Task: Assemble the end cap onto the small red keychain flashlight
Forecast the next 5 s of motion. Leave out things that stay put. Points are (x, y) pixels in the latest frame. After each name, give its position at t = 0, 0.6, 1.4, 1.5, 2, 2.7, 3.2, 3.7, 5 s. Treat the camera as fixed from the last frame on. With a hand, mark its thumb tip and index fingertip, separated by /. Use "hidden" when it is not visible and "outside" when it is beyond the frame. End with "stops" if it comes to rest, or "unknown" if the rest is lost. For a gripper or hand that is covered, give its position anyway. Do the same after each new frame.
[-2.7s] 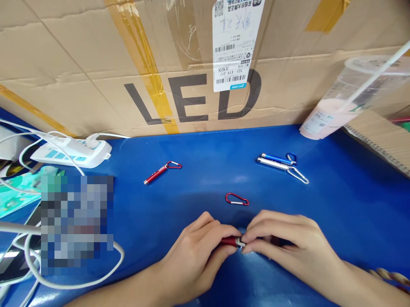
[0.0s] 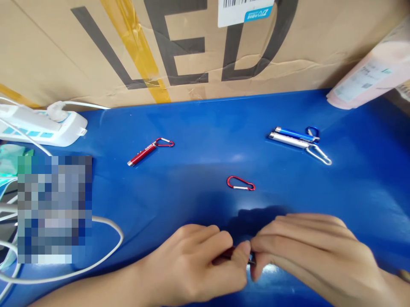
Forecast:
small red keychain flashlight: (231, 254) (238, 261) (237, 245) (237, 246) (238, 238) (235, 238) (235, 235) (235, 233) (238, 240)
left hand: (237, 246)/(240, 258) (241, 258)/(250, 255) (241, 251)/(248, 234) (240, 248)/(249, 234) (244, 243)/(251, 232) (241, 243)/(247, 240) (235, 236)/(240, 237) (239, 241)/(243, 228) (227, 235)/(261, 239)
right hand: (264, 253)/(257, 265) (259, 272)/(257, 272) (251, 252)/(256, 252) (251, 254)/(255, 248) (254, 250)/(255, 248) (246, 241)/(255, 247) (249, 233)/(245, 243) (245, 231)/(245, 239) (238, 238)/(246, 263)

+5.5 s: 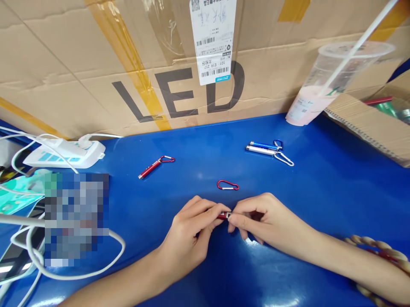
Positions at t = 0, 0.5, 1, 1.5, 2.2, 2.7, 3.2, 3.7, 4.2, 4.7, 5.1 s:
small red keychain flashlight: (222, 216) (222, 215) (223, 220) (218, 215) (211, 209) (209, 204) (210, 206) (212, 208) (212, 208) (214, 210) (216, 213)
left hand: (218, 213)/(237, 215) (219, 217)/(235, 211) (219, 222)/(236, 213) (217, 215)/(231, 215) (212, 210)/(223, 208) (210, 206)/(221, 205) (211, 207)/(223, 206) (212, 209)/(224, 209) (214, 210)/(226, 209) (216, 211)/(227, 209) (216, 213)/(228, 213)
right hand: (223, 217)/(230, 234) (221, 221)/(231, 236) (220, 222)/(229, 239) (220, 222)/(233, 237) (223, 214)/(224, 219) (223, 213)/(217, 207) (225, 212)/(219, 207) (227, 216)/(229, 214) (227, 211)/(220, 208) (227, 209)/(227, 211) (226, 208)/(226, 208)

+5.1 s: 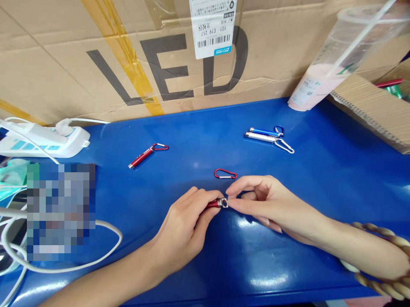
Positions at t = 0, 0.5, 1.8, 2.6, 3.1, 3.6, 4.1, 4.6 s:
right hand: (225, 198)/(225, 199) (226, 194)/(225, 196) (230, 193)/(223, 182) (229, 196)/(221, 186) (228, 187)/(221, 187) (229, 194)/(224, 190) (227, 198)/(226, 193) (226, 199)/(225, 195)

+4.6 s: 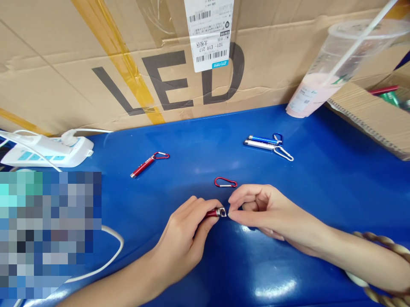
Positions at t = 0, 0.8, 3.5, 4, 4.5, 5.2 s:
right hand: (225, 211)/(225, 206) (228, 206)/(225, 209) (230, 193)/(242, 204) (231, 204)/(240, 210) (220, 211)/(229, 206) (228, 217)/(228, 223)

